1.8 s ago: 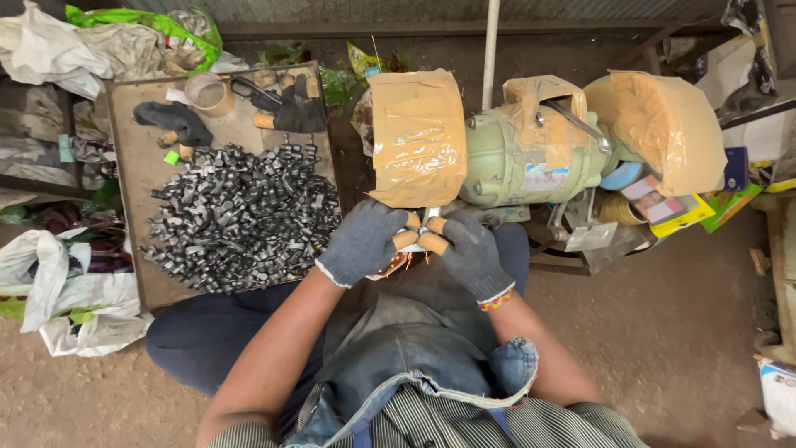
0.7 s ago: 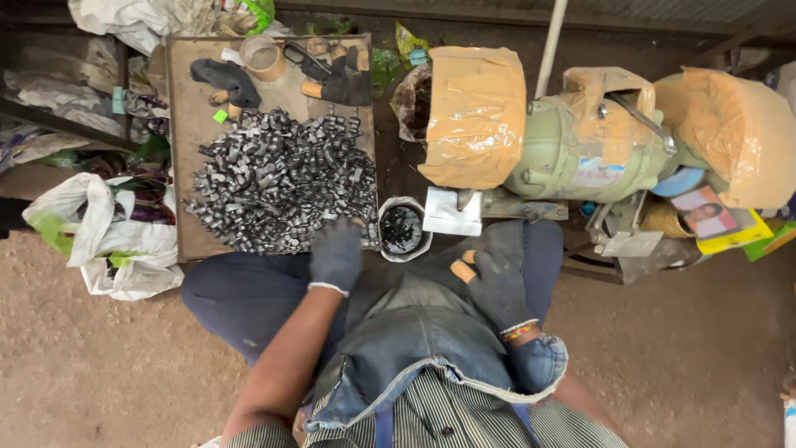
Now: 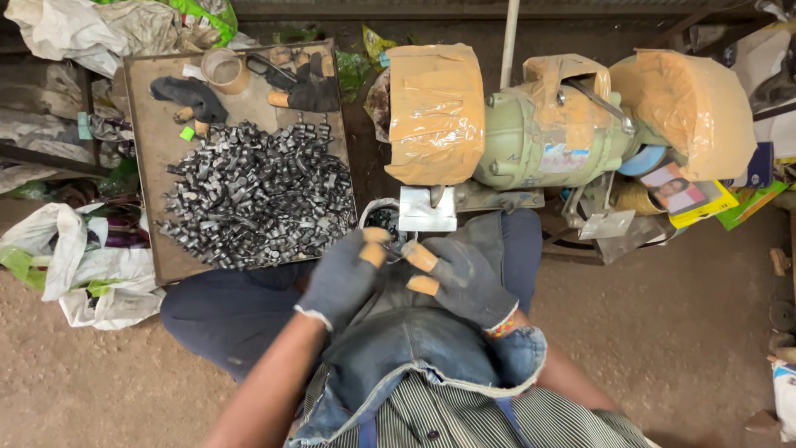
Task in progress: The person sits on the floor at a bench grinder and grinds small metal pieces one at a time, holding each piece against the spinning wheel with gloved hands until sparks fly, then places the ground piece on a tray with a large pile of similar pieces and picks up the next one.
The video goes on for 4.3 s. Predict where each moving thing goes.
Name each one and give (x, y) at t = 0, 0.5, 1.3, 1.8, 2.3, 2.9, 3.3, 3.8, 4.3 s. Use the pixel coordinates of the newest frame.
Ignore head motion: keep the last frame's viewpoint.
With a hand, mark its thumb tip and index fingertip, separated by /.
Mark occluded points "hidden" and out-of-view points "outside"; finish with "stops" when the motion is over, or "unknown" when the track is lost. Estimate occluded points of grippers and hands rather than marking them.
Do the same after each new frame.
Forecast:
small metal piece: (393, 250) (432, 215) (420, 209) (396, 254) hidden hidden hidden hidden hidden
small metal piece: hidden hidden hidden hidden hidden (377, 255) (420, 219) (428, 207) (424, 208)
left hand: (379, 244)/(383, 233) (425, 224)/(415, 205) (402, 219)/(403, 202) (383, 265)/(382, 249) (326, 259)/(323, 227) (370, 260)/(370, 233) (411, 225)/(403, 194) (420, 215)/(419, 199) (405, 217)/(403, 204)
right hand: (415, 287)/(412, 253) (433, 228)/(445, 216) (415, 219)/(436, 203) (432, 266)/(427, 257) (415, 269)/(422, 254) (404, 297)/(403, 254) (425, 231)/(437, 216) (432, 222)/(438, 215) (420, 222)/(436, 207)

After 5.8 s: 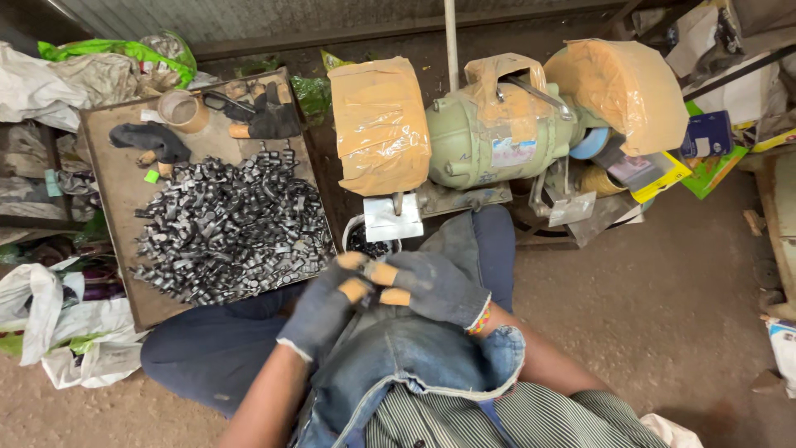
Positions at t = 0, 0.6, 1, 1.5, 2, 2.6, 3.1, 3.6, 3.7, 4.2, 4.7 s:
small metal piece: (367, 270) (400, 214) (396, 218) (383, 231) hidden hidden hidden hidden hidden hidden hidden
small metal piece: hidden hidden hidden hidden hidden (372, 291) (397, 216) (390, 216) (390, 217) (392, 268) hidden
left hand: (357, 276)/(357, 256) (393, 225)/(387, 210) (383, 229)/(378, 218) (380, 246)/(373, 239) (291, 271)/(291, 263) (365, 286)/(374, 268) (392, 223)/(386, 204) (376, 227)/(374, 214) (376, 229)/(371, 217) (379, 277)/(372, 264) (288, 264)/(269, 249)
right hand: (386, 303)/(376, 272) (403, 228)/(409, 215) (396, 229)/(403, 211) (398, 232)/(410, 215) (401, 283)/(394, 273) (389, 299)/(377, 273) (401, 230)/(409, 215) (395, 230)/(406, 215) (393, 232)/(404, 217) (399, 276)/(402, 262) (399, 290)/(395, 276)

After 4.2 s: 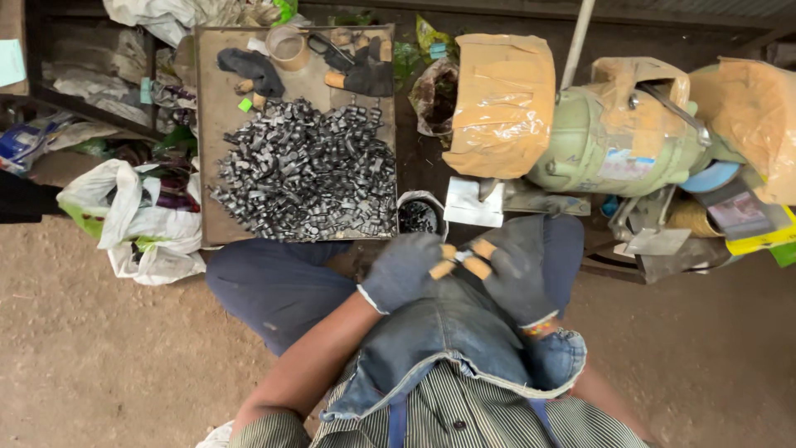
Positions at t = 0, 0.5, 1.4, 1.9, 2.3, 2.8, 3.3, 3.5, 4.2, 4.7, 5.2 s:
small metal piece: hidden hidden (476, 203) (470, 204) (475, 240) hidden hidden hidden hidden hidden hidden
small metal piece: hidden hidden hidden hidden hidden hidden hidden hidden (418, 251) (462, 237) (483, 202)
left hand: (446, 260)/(441, 246) (355, 224)/(340, 205) (464, 211)/(458, 193) (451, 211)/(456, 198) (462, 251)/(455, 237) (336, 221)/(335, 218) (360, 225)/(353, 203) (359, 225)/(350, 202) (415, 269)/(426, 229) (446, 239)/(456, 226) (472, 209)/(466, 187)
right hand: (468, 265)/(474, 252) (460, 278)/(460, 263) (481, 226)/(486, 215) (479, 212)/(494, 199) (470, 244)/(488, 219) (460, 263)/(467, 248) (447, 265)/(453, 249) (441, 270)/(444, 254) (439, 268)/(420, 236) (461, 256)/(463, 230) (485, 216)/(496, 204)

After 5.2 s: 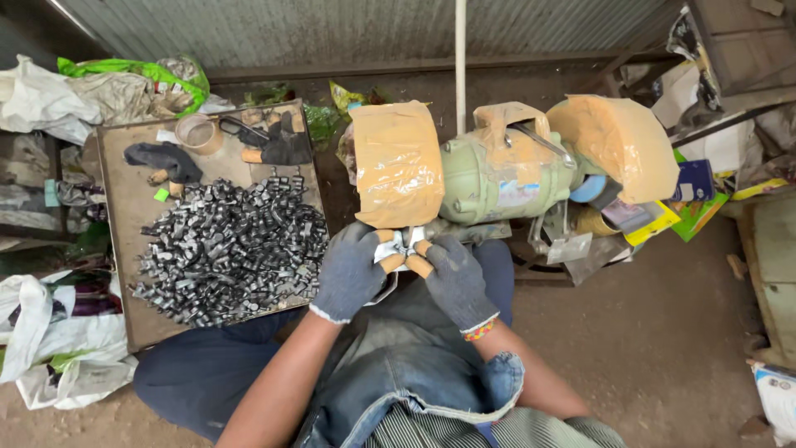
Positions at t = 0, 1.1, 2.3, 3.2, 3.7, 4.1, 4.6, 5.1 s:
small metal piece: (407, 249) (397, 271) hidden hidden hidden hidden hidden hidden
small metal piece: hidden hidden hidden (385, 292) (397, 263) (407, 252) (404, 255) (393, 263)
left hand: (397, 258)/(388, 238) (394, 286)/(388, 273) (284, 299)/(284, 288) (375, 310)/(376, 295) (385, 276)/(380, 259) (400, 260)/(391, 245) (384, 268)/(385, 252) (388, 281)/(380, 270)
right hand: (412, 261)/(419, 248) (406, 273)/(419, 254) (373, 321)/(369, 297) (375, 286)/(379, 275) (415, 276)/(425, 265) (410, 263)/(418, 252) (405, 266)/(413, 252) (402, 270)/(417, 254)

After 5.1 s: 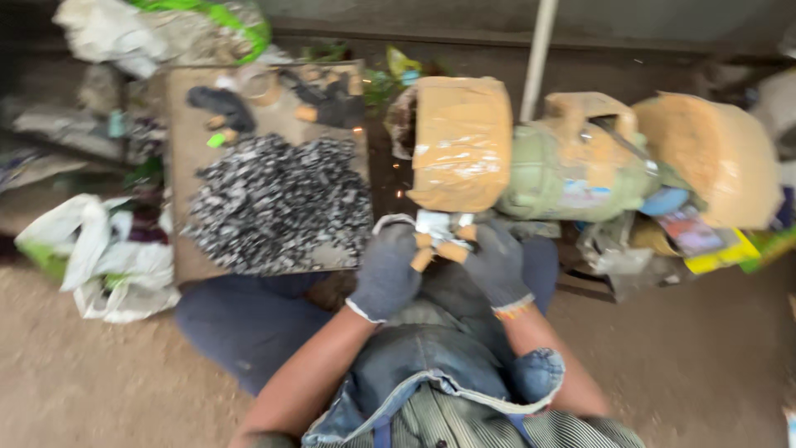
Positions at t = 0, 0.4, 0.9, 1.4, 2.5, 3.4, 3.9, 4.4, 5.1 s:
small metal piece: hidden hidden hidden (436, 264) (445, 232) hidden hidden hidden hidden
small metal piece: hidden hidden hidden hidden hidden hidden hidden (444, 256) (446, 229)
left hand: (430, 259)/(423, 247) (368, 273)/(365, 259) (348, 269)/(347, 244) (426, 279)/(420, 249) (432, 242)/(431, 228) (346, 252)/(358, 239) (348, 250)/(359, 235) (436, 268)/(434, 247) (415, 239)/(426, 226)
right hand: (446, 250)/(464, 237) (435, 290)/(440, 275) (434, 294)/(437, 278) (440, 283)/(439, 272) (443, 243)/(458, 227) (434, 292)/(435, 279) (433, 297)/(438, 281) (451, 270)/(457, 256) (446, 241)/(461, 229)

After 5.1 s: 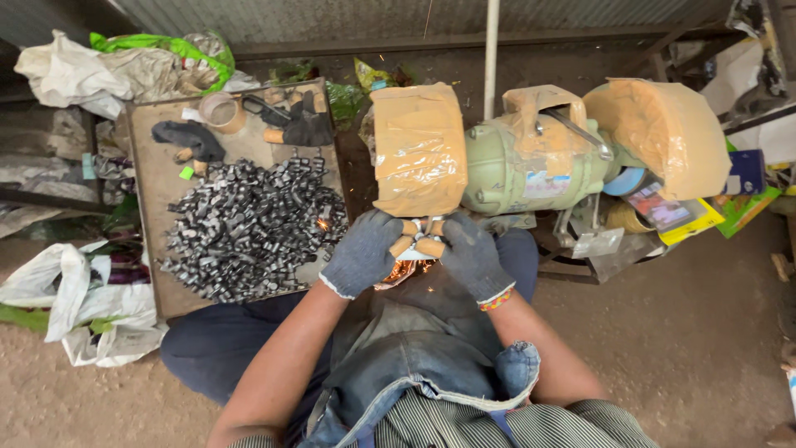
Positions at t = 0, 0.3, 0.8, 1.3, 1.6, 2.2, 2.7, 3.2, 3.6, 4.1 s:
small metal piece: hidden hidden hidden hidden (353, 291) (426, 235) (425, 237) (407, 239) hidden hidden
left hand: (392, 246)/(401, 232) (397, 249)/(395, 236) (365, 272)/(349, 258) (337, 269)/(322, 244) (363, 296)/(351, 264) (420, 242)/(416, 222) (414, 252)/(408, 236) (403, 254)/(392, 237) (369, 273)/(361, 261) (347, 260)/(336, 252)
right hand: (421, 244)/(435, 231) (415, 240)/(436, 227) (419, 307)/(412, 295) (421, 308)/(412, 301) (404, 316)/(401, 288) (430, 248)/(435, 238) (429, 250)/(429, 230) (416, 244)/(436, 231) (418, 298)/(419, 288) (413, 302)/(411, 291)

